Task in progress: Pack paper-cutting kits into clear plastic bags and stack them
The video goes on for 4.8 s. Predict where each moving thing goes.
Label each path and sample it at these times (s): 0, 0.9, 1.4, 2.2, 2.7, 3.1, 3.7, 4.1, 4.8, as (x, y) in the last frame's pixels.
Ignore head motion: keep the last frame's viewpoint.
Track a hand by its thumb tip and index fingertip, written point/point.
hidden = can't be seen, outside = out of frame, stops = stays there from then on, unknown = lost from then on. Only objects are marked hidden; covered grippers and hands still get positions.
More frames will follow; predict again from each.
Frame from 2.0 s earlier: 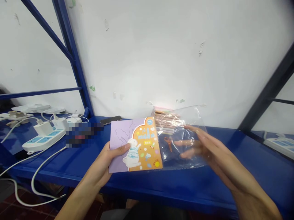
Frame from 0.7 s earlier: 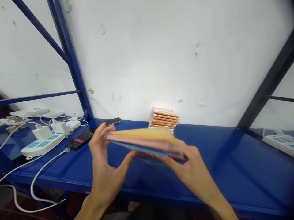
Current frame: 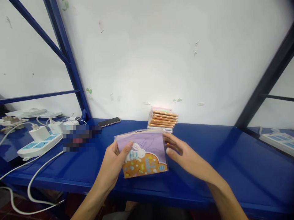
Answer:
purple paper stack: (142, 150) (148, 154) stops
clear plastic bag: (143, 155) (147, 157) stops
orange scissors: hidden (173, 151) (179, 140) (171, 139) (169, 141) (167, 142) (162, 145) (162, 146) (169, 142)
left hand: (134, 141)/(134, 138) (139, 144)/(137, 144) (135, 141)/(135, 146) (140, 147)/(138, 143) (137, 143)/(139, 145) (136, 142)/(138, 146) (137, 145)/(138, 147) (138, 144)/(138, 149) (138, 146)/(140, 147)
right hand: (163, 150)/(156, 133) (175, 153)/(177, 156) (177, 142)/(174, 129) (168, 139)/(175, 137) (166, 142)/(172, 138) (165, 142)/(169, 136) (161, 145)/(161, 136) (162, 144)/(163, 138) (168, 141)/(171, 134)

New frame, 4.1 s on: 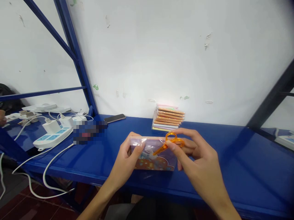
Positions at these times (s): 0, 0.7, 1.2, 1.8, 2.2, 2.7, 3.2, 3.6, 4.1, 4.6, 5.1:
purple paper stack: (152, 150) (153, 151) (153, 146) (156, 150) (160, 162) (160, 166) (160, 167) (162, 168) (162, 169) (160, 167) (160, 167)
orange rabbit cover card: (151, 163) (152, 163) (150, 163) (153, 164) (157, 180) (157, 184) (155, 185) (158, 186) (160, 187) (157, 185) (156, 185)
clear plastic bag: (152, 155) (153, 156) (153, 154) (155, 155) (159, 170) (158, 175) (157, 177) (160, 177) (160, 178) (158, 176) (158, 176)
orange scissors: (169, 143) (176, 140) (156, 155) (149, 163) (152, 176) (152, 179) (152, 181) (155, 182) (155, 183) (153, 180) (151, 179)
left hand: (144, 141)/(144, 145) (145, 142)/(147, 143) (145, 142)/(146, 144) (146, 144)/(146, 141) (147, 150)/(146, 145) (147, 153)/(149, 149) (151, 155)/(156, 157) (154, 158)/(159, 156) (151, 161)/(159, 155) (146, 159)/(154, 155) (145, 150)/(146, 146)
right hand: (170, 141)/(170, 135) (176, 138)/(180, 131) (159, 152)/(153, 151) (172, 142)/(174, 126) (168, 146)/(166, 146) (172, 150)/(167, 153) (165, 150)/(162, 155) (166, 151)/(163, 158) (166, 153)/(165, 162) (167, 153)/(163, 158) (176, 149)/(180, 161)

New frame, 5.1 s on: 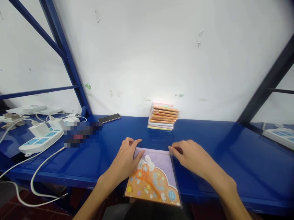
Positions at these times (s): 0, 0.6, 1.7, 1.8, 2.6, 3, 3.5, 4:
purple paper stack: (155, 165) (150, 158) (178, 94) (177, 93) (165, 102) (167, 104) (165, 104) (164, 104)
orange rabbit cover card: (152, 184) (146, 177) (180, 102) (178, 100) (167, 104) (169, 105) (167, 105) (166, 105)
clear plastic bag: (153, 174) (148, 167) (180, 98) (178, 96) (166, 103) (168, 105) (166, 104) (165, 105)
orange scissors: (147, 178) (141, 172) (177, 100) (175, 98) hidden hidden hidden hidden
left hand: (141, 150)/(141, 145) (139, 142)/(138, 141) (135, 141)/(136, 143) (135, 143)/(137, 144) (157, 122)/(147, 108) (156, 114)/(155, 109) (157, 116)/(156, 111) (158, 118)/(154, 110)
right hand: (171, 146)/(176, 158) (167, 143)/(171, 156) (189, 100)/(190, 106) (188, 97)/(189, 103) (170, 115)/(170, 104) (169, 115)/(168, 111) (168, 115)/(169, 110) (164, 113)/(166, 108)

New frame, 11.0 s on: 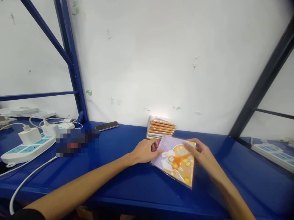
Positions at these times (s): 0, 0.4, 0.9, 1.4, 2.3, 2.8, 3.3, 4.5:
purple paper stack: (170, 155) (166, 160) (163, 164) (166, 161) (174, 160) (178, 159) (170, 151) (163, 145)
orange rabbit cover card: (181, 163) (178, 169) (176, 173) (179, 168) (189, 167) (193, 166) (184, 156) (175, 147)
clear plastic bag: (175, 158) (171, 164) (169, 168) (171, 164) (179, 163) (184, 163) (175, 154) (207, 153)
orange scissors: (178, 160) (175, 168) (172, 173) (174, 168) (183, 165) (188, 164) (177, 156) (171, 148)
bagged pink paper-cutting kit: (157, 144) (157, 144) hidden hidden (158, 153) (173, 163) stops
left hand: (163, 151)/(158, 151) (162, 150)/(154, 153) (160, 143)/(155, 149) (154, 137)/(153, 147) (158, 147)/(159, 140) (165, 149)/(162, 153) (161, 144)/(156, 146) (157, 143)/(153, 141)
right hand: (184, 143)/(185, 145) (181, 150)/(182, 149) (179, 152)/(179, 150) (182, 149)/(181, 143) (190, 144)/(190, 139) (193, 141)/(192, 139) (185, 146)/(177, 148) (220, 148)/(224, 150)

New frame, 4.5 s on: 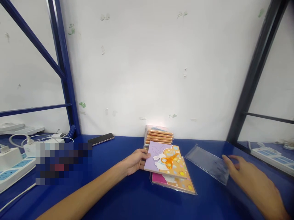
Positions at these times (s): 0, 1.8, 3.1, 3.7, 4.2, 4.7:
purple paper stack: (161, 157) (150, 151) (124, 160) stops
orange rabbit cover card: (173, 161) (203, 150) (200, 154) (200, 154) (200, 154) hidden
clear plastic bag: (208, 163) (212, 170) (212, 170) hidden hidden hidden
orange scissors: (170, 160) (206, 173) hidden hidden hidden hidden
bagged pink paper-cutting kit: (173, 182) (173, 182) (181, 168) (183, 169) (184, 171) hidden
green scissors: hidden (174, 165) (178, 160) (181, 160) (165, 170) (158, 170)
left hand: (154, 156)/(150, 154) (141, 146)/(148, 146) (129, 136)/(125, 145) (155, 158)/(149, 169) (161, 173)/(160, 168) (154, 165)/(159, 165)
right hand: (220, 157)/(225, 159) (211, 150)/(214, 165) (188, 155)/(202, 171) (192, 153)/(209, 174) (193, 155)/(208, 174) unknown

